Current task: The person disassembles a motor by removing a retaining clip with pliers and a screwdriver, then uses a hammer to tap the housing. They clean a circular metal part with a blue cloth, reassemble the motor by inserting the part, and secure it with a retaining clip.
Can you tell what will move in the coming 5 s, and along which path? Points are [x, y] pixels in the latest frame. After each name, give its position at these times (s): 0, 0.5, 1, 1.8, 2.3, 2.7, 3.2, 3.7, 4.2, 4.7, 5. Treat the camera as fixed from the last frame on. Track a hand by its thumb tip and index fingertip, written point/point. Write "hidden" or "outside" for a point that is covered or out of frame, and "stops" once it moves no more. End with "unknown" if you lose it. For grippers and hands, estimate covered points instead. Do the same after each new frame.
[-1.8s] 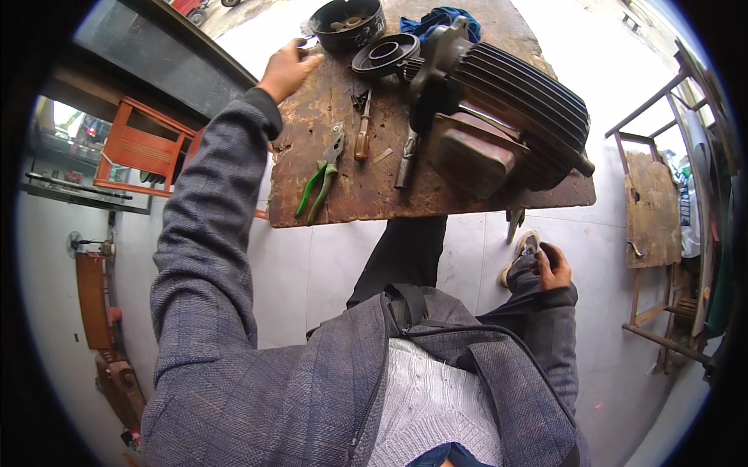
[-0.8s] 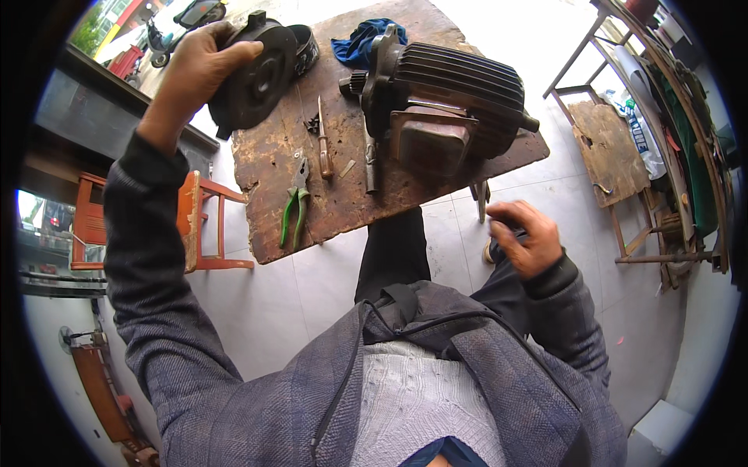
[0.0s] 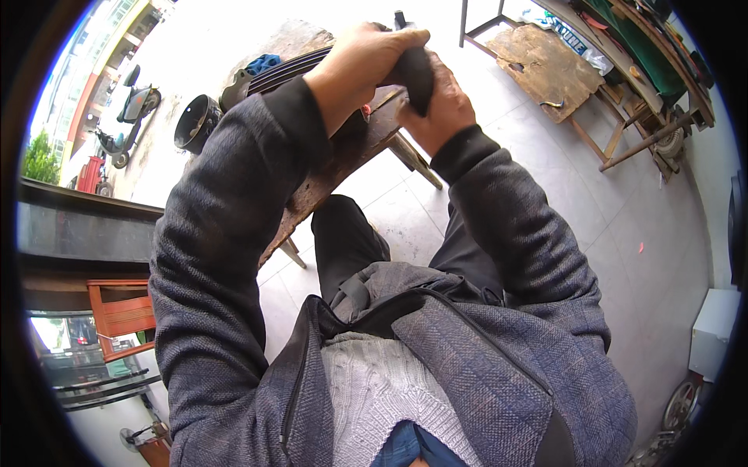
round black motor end cover: [414, 70] [462, 118] [443, 147] [399, 158] [350, 171] [334, 174] stops
ribbed electric motor: [292, 77] [292, 77] [292, 77] [300, 112] [285, 136] [280, 141] [281, 141] [283, 144] [276, 145] stops
left hand: [426, 36]/[417, 48] [369, 119]/[372, 97] [361, 114]/[368, 108] [315, 171]/[327, 168] [287, 176]/[303, 119] [288, 180]/[287, 113] [286, 180]/[285, 113] [287, 180]/[284, 111] [183, 278]/[166, 281] [368, 328]/[365, 336] [355, 325]/[352, 332]
right hand: [399, 100]/[423, 54] [483, 115]/[473, 118] [453, 146]/[450, 146] [388, 155]/[404, 155] [352, 163]/[370, 163] [333, 171]/[364, 157] [340, 172]/[373, 144] [336, 166]/[367, 141] [376, 156]/[400, 139] [499, 153]/[504, 155] [488, 166]/[490, 166]

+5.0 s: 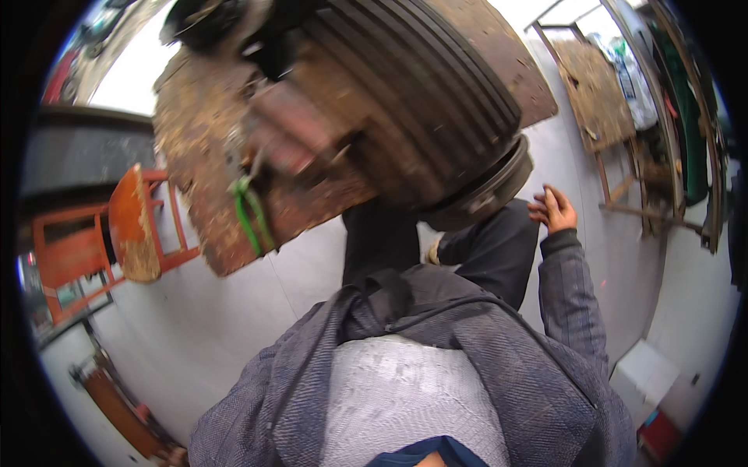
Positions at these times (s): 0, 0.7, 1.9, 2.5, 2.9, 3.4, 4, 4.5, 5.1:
ribbed electric motor: [392, 99] [392, 99] [392, 99] [392, 99] [398, 100] [389, 76] [384, 78] [385, 84] [390, 79]
metal-handled hammer: hidden hidden [280, 62] [102, 184] [516, 311] [480, 225] [465, 192] [459, 208] [507, 260]
left hand: [338, 290]/[332, 294] [286, 266]/[281, 264] [230, 230]/[232, 228] [86, 146]/[76, 118] [413, 136]/[476, 8] [444, 159]/[495, 57] [469, 156]/[498, 66] [476, 156]/[514, 82] [474, 135]/[514, 79]
right hand: [548, 191]/[544, 186] [546, 201]/[543, 193] [263, 85]/[278, 90] [119, 233]/[140, 186] [466, 280]/[469, 266] [444, 220]/[440, 225] [426, 193]/[424, 200] [415, 207]/[411, 222] [461, 227]/[450, 238]

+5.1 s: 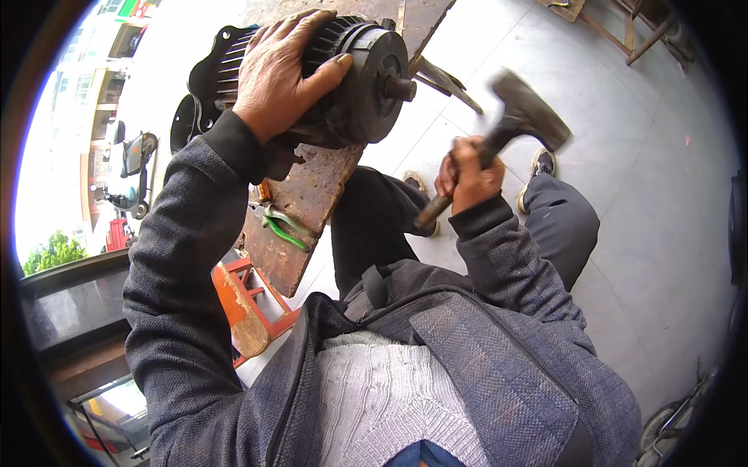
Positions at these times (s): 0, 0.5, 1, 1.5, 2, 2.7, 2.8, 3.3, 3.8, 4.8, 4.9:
ribbed electric motor: [298, 82] [296, 85] [314, 94] [321, 93] [321, 93] [320, 94] [309, 82] stops
metal-handled hammer: [503, 134] [526, 148] [464, 153] [427, 162] [416, 185] [481, 131] [516, 110] outside outside [385, 44] [385, 44]
short dark bolt: hidden hidden hidden hidden hidden hidden hidden hidden hidden [236, 212] [249, 219]
left hand: [340, 60]/[332, 9] [347, 63]/[330, 12] [358, 45]/[370, 23] [372, 30]/[391, 26] [371, 29]/[388, 30] [367, 15]/[387, 3] outside [128, 196]/[121, 177] [227, 173]/[225, 162] [237, 222]/[225, 213] [250, 234]/[236, 223]
right hand: [444, 139]/[445, 156] [461, 148]/[461, 164] [442, 190]/[457, 175] [448, 173]/[445, 143] [432, 182]/[432, 152] [475, 167]/[489, 145] [496, 149]/[507, 131] [487, 11]/[502, 0] outside [248, 219]/[233, 192] [260, 226]/[246, 200]

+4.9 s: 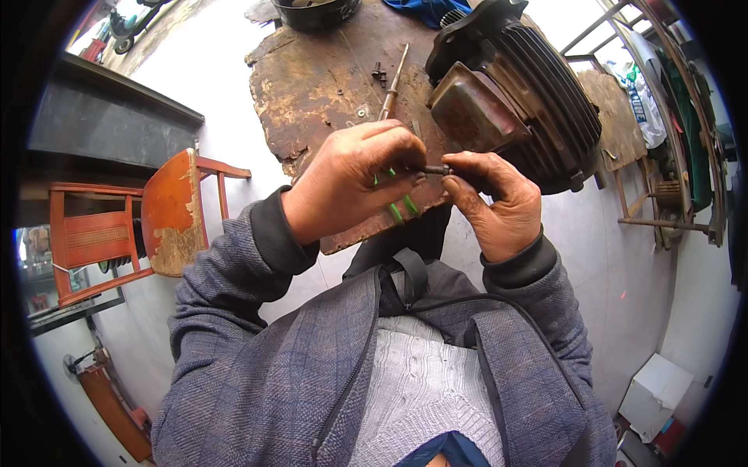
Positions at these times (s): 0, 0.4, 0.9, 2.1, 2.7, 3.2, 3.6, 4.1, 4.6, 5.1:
short dark bolt: [434, 169] [560, 212] [585, 188] [588, 186] [585, 180] [583, 179] [583, 181] [582, 180] [581, 181] [580, 187]
left hand: [408, 179]/[418, 161] [500, 171]/[548, 127] [547, 109]/[570, 69] unknown
right hand: [443, 187]/[449, 150] [547, 215]/[555, 202] [570, 188]/[570, 185] [568, 181]/[568, 174] [578, 170]/[556, 189] [577, 169]/[560, 186] [575, 169]/[555, 184] [575, 169]/[555, 185] [586, 174]/[570, 189] [597, 172]/[576, 196]

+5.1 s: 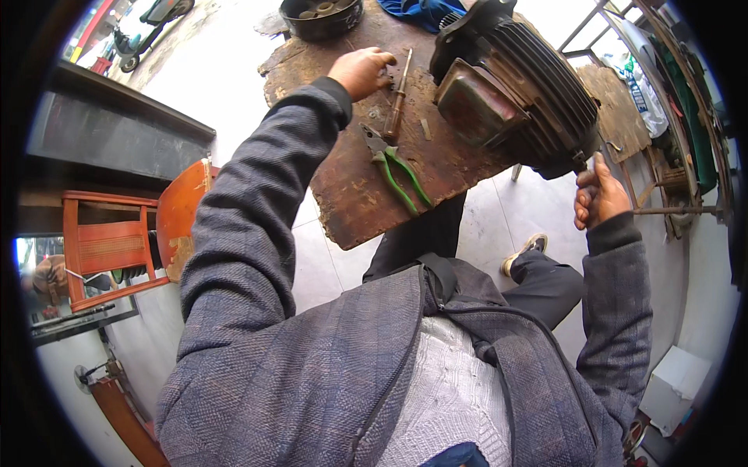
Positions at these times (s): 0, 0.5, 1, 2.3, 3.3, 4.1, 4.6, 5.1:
ribbed electric motor: [517, 91] [517, 91] [517, 91] [521, 88] [523, 89] [526, 91] [527, 94] [532, 95]
short dark bolt: [385, 72] [373, 58] [581, 185] [573, 121] stops
left hand: [386, 76]/[391, 64] [378, 70]/[381, 60] [559, 207]/[585, 177] [536, 117]/[558, 70] [535, 117]/[557, 70] [535, 117]/[560, 72] [532, 114]/[561, 72] [537, 116]/[566, 74]
right hand: [599, 155]/[581, 180] [539, 200]/[532, 212] [588, 185]/[571, 184] [574, 128]/[576, 120] [576, 118]/[567, 127] [575, 115]/[570, 121] stops

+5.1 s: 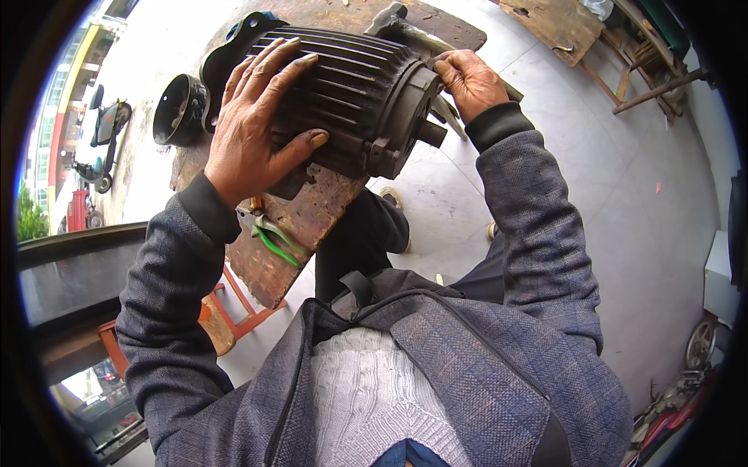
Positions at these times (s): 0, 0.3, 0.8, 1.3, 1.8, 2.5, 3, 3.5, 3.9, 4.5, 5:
ribbed electric motor: [321, 99] [310, 106] [310, 106] [310, 106] [310, 106] [318, 96] [319, 92] [317, 96] [317, 93] [306, 92] [304, 97]
short dark bolt: hidden hidden [245, 152] [209, 180] [369, 243] [415, 151] [391, 143] [400, 145] [413, 156] [425, 147] hidden
left hand: [320, 130]/[317, 56] [215, 90]/[190, 52] [241, 161]/[240, 144] [213, 198]/[211, 181] [362, 253]/[377, 249] [296, 115]/[289, 59] [294, 113]/[286, 57] [308, 122]/[298, 64] [325, 129]/[301, 63] [331, 128]/[307, 61] [340, 127]/[311, 58]
right hand: [437, 65]/[440, 66] [498, 81]/[489, 83] [491, 191]/[491, 188] [359, 250]/[359, 233] [374, 261]/[378, 239] [418, 160]/[419, 148] [399, 150]/[398, 139] [393, 153]/[397, 140] [409, 153]/[410, 152] [418, 150]/[421, 149] [430, 147]/[430, 136]

